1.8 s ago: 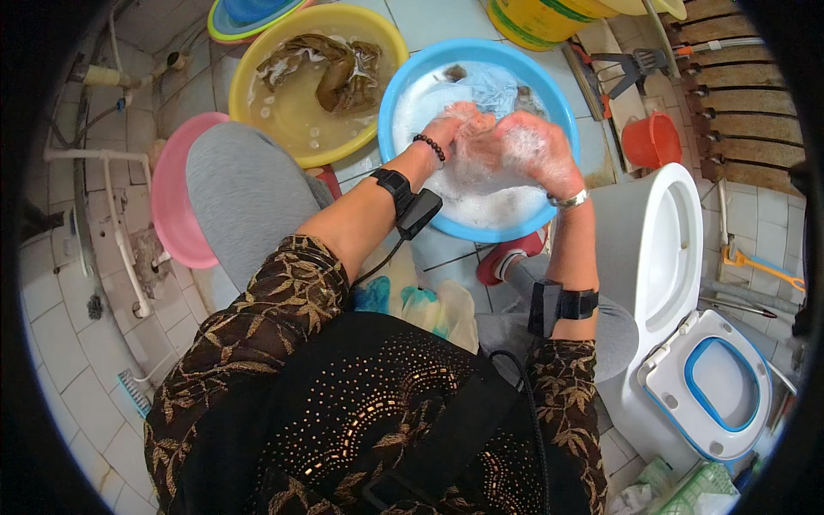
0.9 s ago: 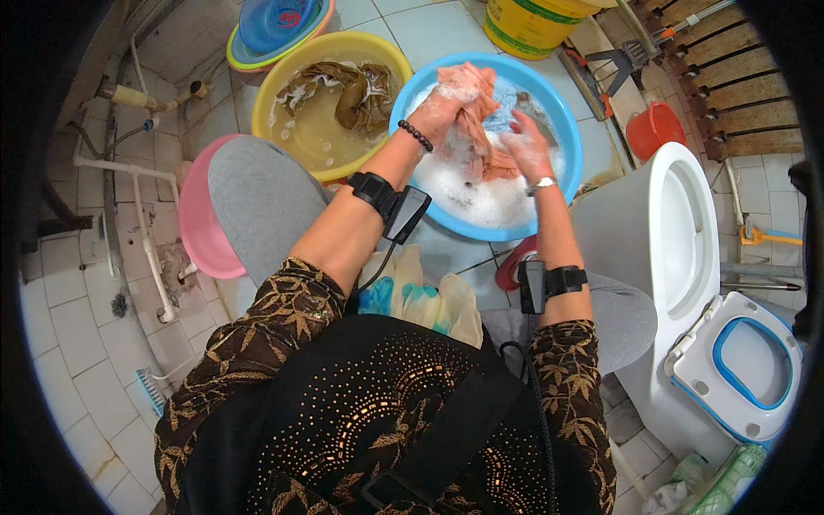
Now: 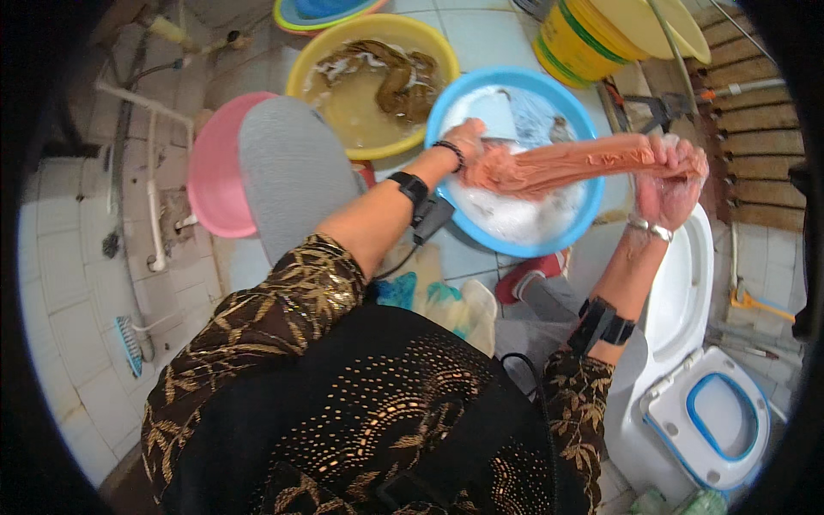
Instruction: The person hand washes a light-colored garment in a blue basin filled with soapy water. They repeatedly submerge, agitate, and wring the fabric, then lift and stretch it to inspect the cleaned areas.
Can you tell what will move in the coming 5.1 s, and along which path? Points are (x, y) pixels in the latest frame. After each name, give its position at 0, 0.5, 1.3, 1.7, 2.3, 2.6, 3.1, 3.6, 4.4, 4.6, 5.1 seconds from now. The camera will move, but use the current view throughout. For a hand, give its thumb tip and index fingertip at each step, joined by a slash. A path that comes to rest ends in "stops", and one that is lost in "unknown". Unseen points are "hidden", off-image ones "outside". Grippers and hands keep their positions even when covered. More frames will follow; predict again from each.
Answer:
peach-colored garment: (566, 162) (577, 154) (563, 126) (536, 170) (513, 133) (495, 124) (535, 122) (598, 113) (654, 98) (663, 106) (531, 161)
left hand: (485, 145)/(480, 136) (545, 177)/(551, 157) (514, 48)/(517, 54) (554, 159)/(561, 139) (534, 57)/(549, 63) (450, 17)/(472, 21) (484, 39)/(491, 33) outside/(598, 1) (515, 168)/(522, 139) (524, 161)/(523, 149) (527, 116)/(524, 115)
right hand: (698, 151)/(686, 166) (679, 124)/(651, 128) (678, 153)/(657, 132) (605, 150)/(589, 136) (517, 204)/(523, 193) (551, 193)/(554, 192) (646, 168)/(641, 162) (726, 143)/(712, 123) unknown

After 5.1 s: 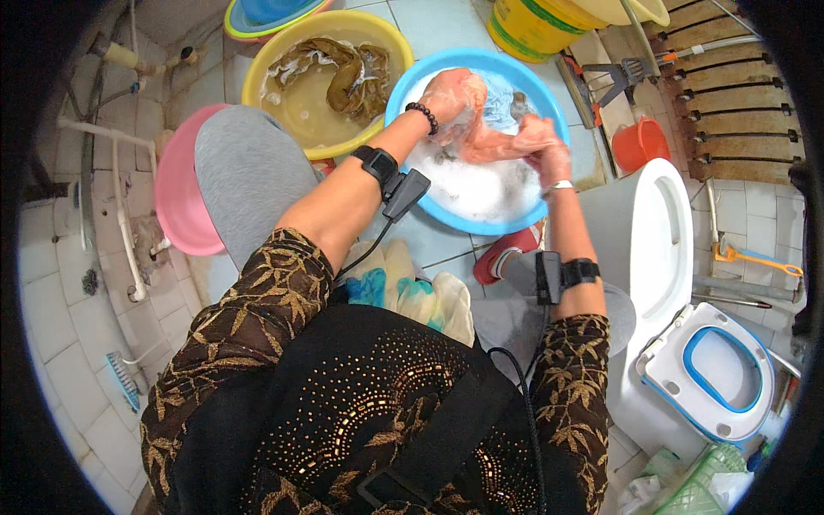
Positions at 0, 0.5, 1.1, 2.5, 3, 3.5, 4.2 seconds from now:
peach-colored garment: (487, 136) (489, 137) (471, 146) (482, 132) (485, 112) (474, 122) (497, 157)
left hand: (476, 92)/(473, 92) (499, 121)/(500, 105) (451, 102)/(478, 114) (483, 77)/(500, 76) (486, 50)/(508, 48) (480, 53)/(486, 40) (488, 155)/(482, 158)
right hand: (541, 124)/(532, 125) (486, 130)/(505, 100) (486, 139)/(495, 135) (498, 146)/(493, 142) (509, 145)/(516, 126) (508, 153)/(512, 155) (571, 127)/(563, 117)

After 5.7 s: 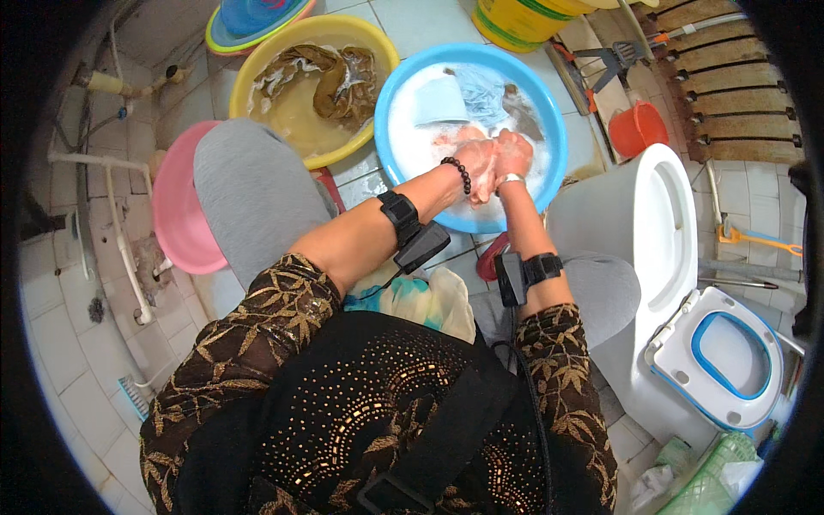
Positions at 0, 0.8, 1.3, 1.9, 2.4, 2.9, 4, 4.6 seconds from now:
peach-colored garment: (482, 161) (496, 150) (483, 135) (474, 147) (482, 154) (467, 147) (474, 163) (469, 163)
left hand: (493, 136)/(492, 149) (483, 102)/(488, 105) (467, 80)/(480, 82) (470, 91)/(480, 101) (486, 146)/(487, 150) (488, 134)/(493, 142) (487, 121)/(499, 134) (479, 124)/(493, 141)
right hand: (494, 126)/(484, 135) (516, 117)/(520, 110) (506, 123)/(506, 113) (501, 118)/(499, 114) (494, 125)/(490, 133) (487, 125)/(486, 127) (482, 120)/(486, 123) (489, 119)/(491, 119)

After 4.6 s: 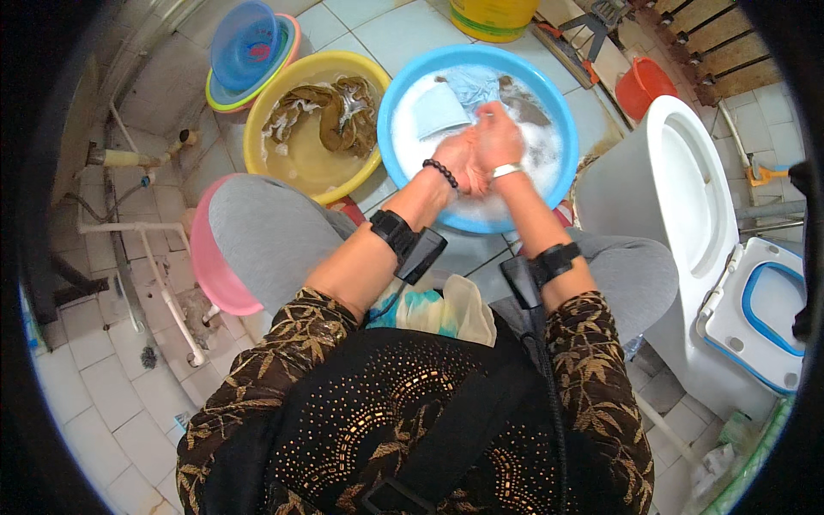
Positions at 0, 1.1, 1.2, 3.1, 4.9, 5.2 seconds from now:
peach-colored garment: (474, 165) (479, 158) (480, 157) (483, 163) stops
left hand: (474, 124)/(492, 137) (469, 121)/(484, 123) (468, 121)/(482, 124) (469, 126)/(484, 128) (491, 122)/(490, 134) (490, 124)/(490, 137)

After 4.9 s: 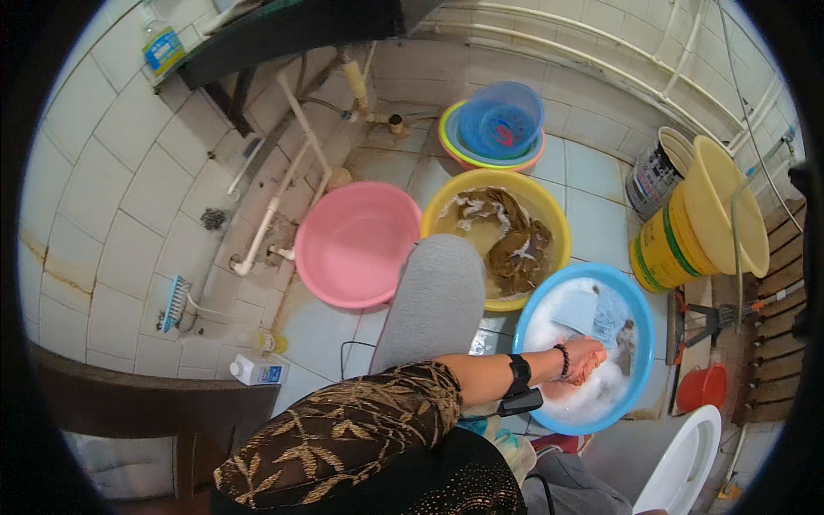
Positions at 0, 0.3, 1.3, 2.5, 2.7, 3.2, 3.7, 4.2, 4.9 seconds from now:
peach-colored garment: (579, 368) (578, 368) (584, 356) (593, 357) (590, 348) (567, 363) (593, 350) (584, 372) (597, 360)
left hand: (601, 344)/(595, 352) (601, 346)/(595, 355) (604, 322)/(608, 328) (604, 321)/(613, 338) (596, 301)/(602, 314) (590, 339)/(594, 349) (609, 318)/(612, 321) (598, 334)/(603, 350) (633, 316)/(638, 328)

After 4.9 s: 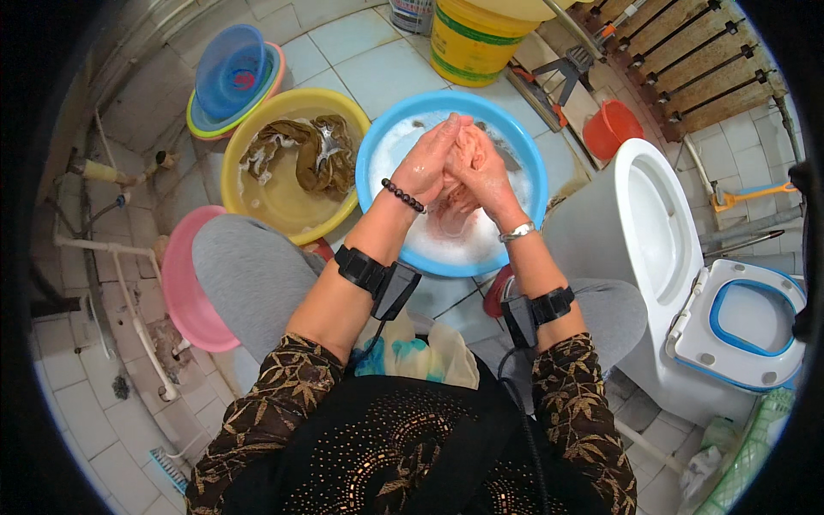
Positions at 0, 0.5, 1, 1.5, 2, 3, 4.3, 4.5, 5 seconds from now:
peach-colored garment: (455, 187) (473, 140) (437, 184) (467, 206) (462, 190) (456, 204) (461, 211) (441, 204) (442, 200)
left hand: (449, 119)/(471, 124) (471, 189)/(474, 158) (434, 158)/(453, 164) (456, 175)/(468, 179) (444, 162)/(464, 167) (451, 182)/(460, 188) (455, 180)/(463, 190) (449, 183)/(457, 190) (424, 183)/(427, 172)
right hand: (448, 156)/(457, 129) (499, 100)/(490, 95) (443, 176)/(448, 171) (458, 168)/(457, 171) (489, 163)/(490, 157) (459, 166)/(455, 182) (463, 168)/(459, 185) (448, 177)/(448, 191) (463, 174)/(461, 167)

